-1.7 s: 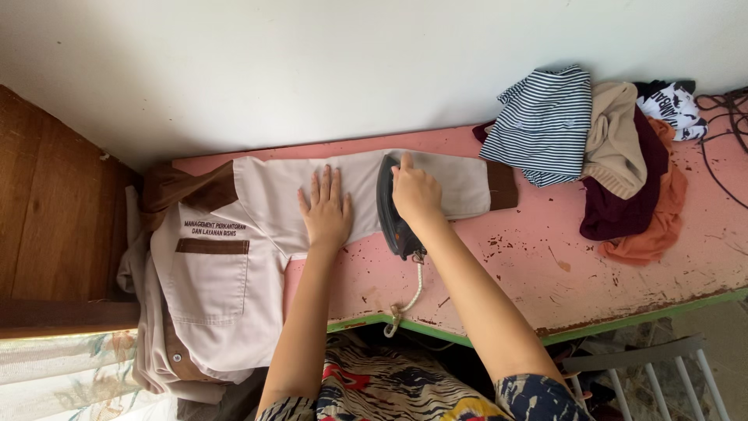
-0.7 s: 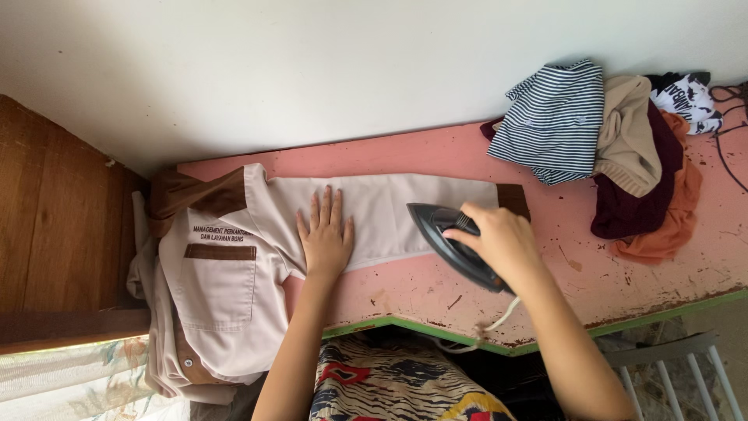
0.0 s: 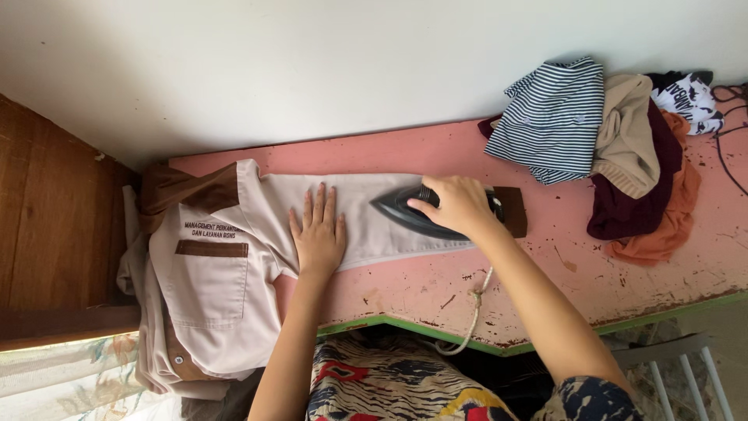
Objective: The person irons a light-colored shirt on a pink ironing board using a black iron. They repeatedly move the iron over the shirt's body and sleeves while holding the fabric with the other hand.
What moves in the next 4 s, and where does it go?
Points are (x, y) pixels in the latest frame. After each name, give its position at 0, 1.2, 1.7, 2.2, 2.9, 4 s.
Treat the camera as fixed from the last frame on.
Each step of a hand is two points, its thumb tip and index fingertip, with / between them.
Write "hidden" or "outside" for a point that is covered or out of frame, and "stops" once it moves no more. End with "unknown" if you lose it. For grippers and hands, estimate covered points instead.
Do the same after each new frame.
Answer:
black clothes iron: (432, 212) (447, 210) (447, 199) (387, 226) (375, 226) (387, 233)
left hand: (341, 219)/(331, 190) (342, 217)/(330, 188) (343, 217)/(333, 188) (338, 220)/(336, 192) (351, 212)/(355, 182) (362, 211)/(366, 183)
right hand: (409, 206)/(428, 191) (421, 186)/(450, 188) (424, 168)/(456, 171) (381, 189)/(400, 187) (375, 192)/(394, 194) (389, 197)/(408, 198)

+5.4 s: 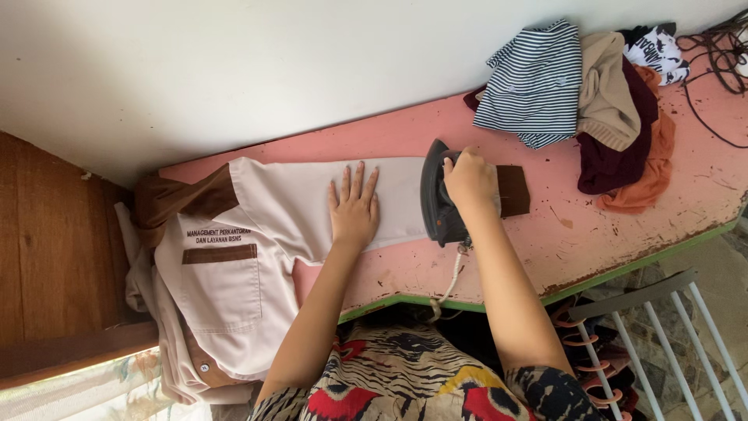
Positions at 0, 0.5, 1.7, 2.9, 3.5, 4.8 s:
black clothes iron: (444, 196) (467, 205) (330, 228) (260, 224) (261, 221) (284, 228)
left hand: (373, 197)/(374, 170) (374, 197)/(374, 170) (237, 234)/(214, 209) (253, 243)/(215, 204) (250, 239)/(223, 203) (252, 223)/(234, 194)
right hand: (446, 160)/(466, 163) (476, 169)/(497, 174) (315, 206)/(339, 196) (236, 196)/(253, 174) (236, 191)/(256, 176) (263, 197)/(285, 188)

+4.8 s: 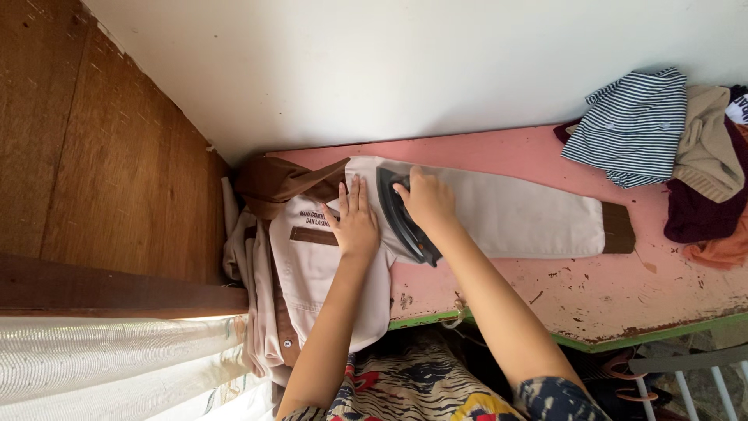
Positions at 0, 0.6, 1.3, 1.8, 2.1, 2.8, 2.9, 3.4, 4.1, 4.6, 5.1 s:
black clothes iron: (407, 218) (430, 219) (487, 221) (516, 238) (536, 239) (582, 239) (578, 234) (583, 243) (578, 242) (582, 232) (533, 219)
left hand: (369, 208)/(359, 180) (370, 208)/(361, 180) (371, 209)/(364, 180) (371, 208)/(363, 179) (372, 207)/(365, 178) (388, 201)/(366, 186) (445, 207)/(432, 177) (542, 231)/(545, 201) (542, 229)/(545, 199) (454, 242)/(438, 214) (399, 282)/(390, 253)
right hand: (395, 185)/(415, 181) (419, 193)/(437, 184) (478, 190)/(500, 182) (509, 210)/(529, 208) (532, 214)/(549, 207) (587, 209)/(605, 202) (587, 202)/(608, 196) (595, 210)/(594, 202) (596, 211)/(599, 202) (596, 200)/(619, 201) (531, 209)/(544, 201)

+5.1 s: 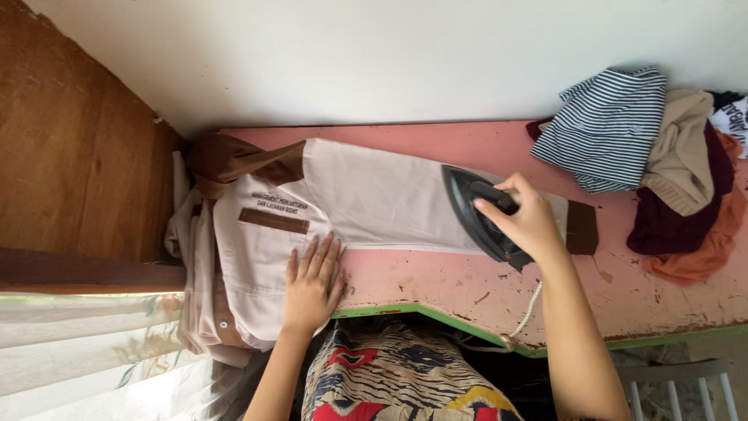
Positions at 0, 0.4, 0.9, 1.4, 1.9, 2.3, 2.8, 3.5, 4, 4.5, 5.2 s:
black clothes iron: (485, 216) (391, 225) (385, 219) (381, 218) (385, 219) (387, 221) (385, 214) (375, 201) (370, 200) (355, 213) (339, 212)
left hand: (342, 271)/(335, 240) (333, 273)/(326, 241) (331, 277)/(324, 245) (330, 277)/(323, 245) (330, 282)/(332, 245) (329, 281)/(329, 247) (330, 282)/(329, 247) (330, 283)/(329, 247) (328, 282)/(328, 246) (328, 281)/(325, 248) (329, 282)/(324, 251)
right hand: (484, 205)/(499, 198) (363, 231)/(392, 217) (358, 215)/(390, 211) (359, 203)/(386, 206) (364, 204)/(390, 208) (366, 211)/(390, 212) (364, 199)/(387, 201) (351, 173)/(372, 177) (346, 173)/(366, 173) (337, 184)/(366, 184) (319, 176)/(345, 172)

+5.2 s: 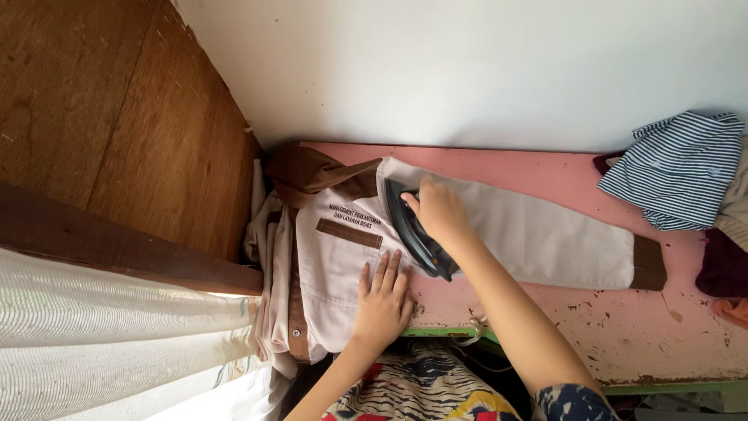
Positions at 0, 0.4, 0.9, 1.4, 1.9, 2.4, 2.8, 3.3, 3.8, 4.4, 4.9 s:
black clothes iron: (420, 229) (407, 210) (412, 221) (412, 209) (421, 211) (464, 217) (489, 231) (536, 256) (549, 270) (595, 241) (573, 233)
left hand: (409, 296)/(404, 266) (406, 290)/(400, 261) (382, 186)/(379, 162) (382, 190)/(378, 163) (381, 192)/(384, 165) (383, 190)/(386, 165) (384, 188)/(387, 164) (388, 189)/(391, 163) (389, 188)/(391, 163) (473, 209)/(474, 182) (493, 209)/(495, 183)
right hand: (404, 195)/(426, 192) (395, 172)/(417, 174) (401, 184)/(422, 187) (399, 172)/(420, 173) (411, 173)/(430, 175) (458, 178)/(477, 184) (483, 195)/(506, 203) (532, 222)/(556, 228) (539, 238)/(560, 247) (577, 229)/(593, 219) (546, 212)/(568, 205)

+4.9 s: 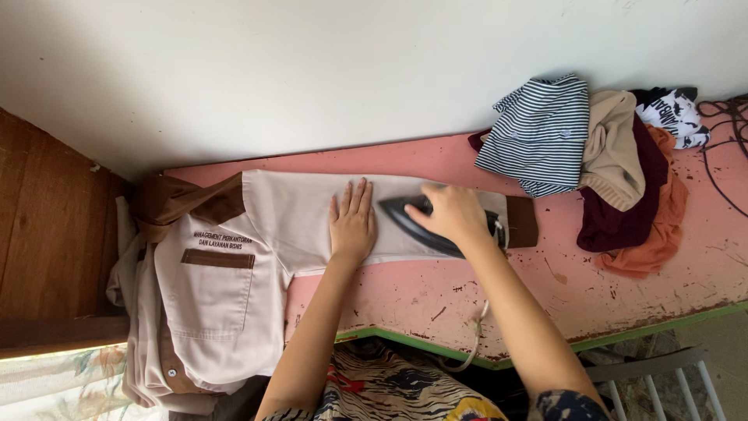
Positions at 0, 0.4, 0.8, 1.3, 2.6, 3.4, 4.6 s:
black clothes iron: (437, 225) (454, 217) (463, 217) (457, 221) (321, 239) (305, 226) (279, 230)
left hand: (370, 210)/(368, 184) (366, 211)/(364, 184) (343, 208)/(337, 181) (292, 206)/(273, 183) (277, 270)/(227, 228) (275, 273)/(223, 232) (267, 268)/(220, 233)
right hand: (407, 208)/(430, 197) (429, 192)/(456, 190) (437, 196)/(469, 194) (436, 208)/(468, 201) (296, 248)/(321, 226) (268, 215)/(303, 203) (244, 204)/(282, 203)

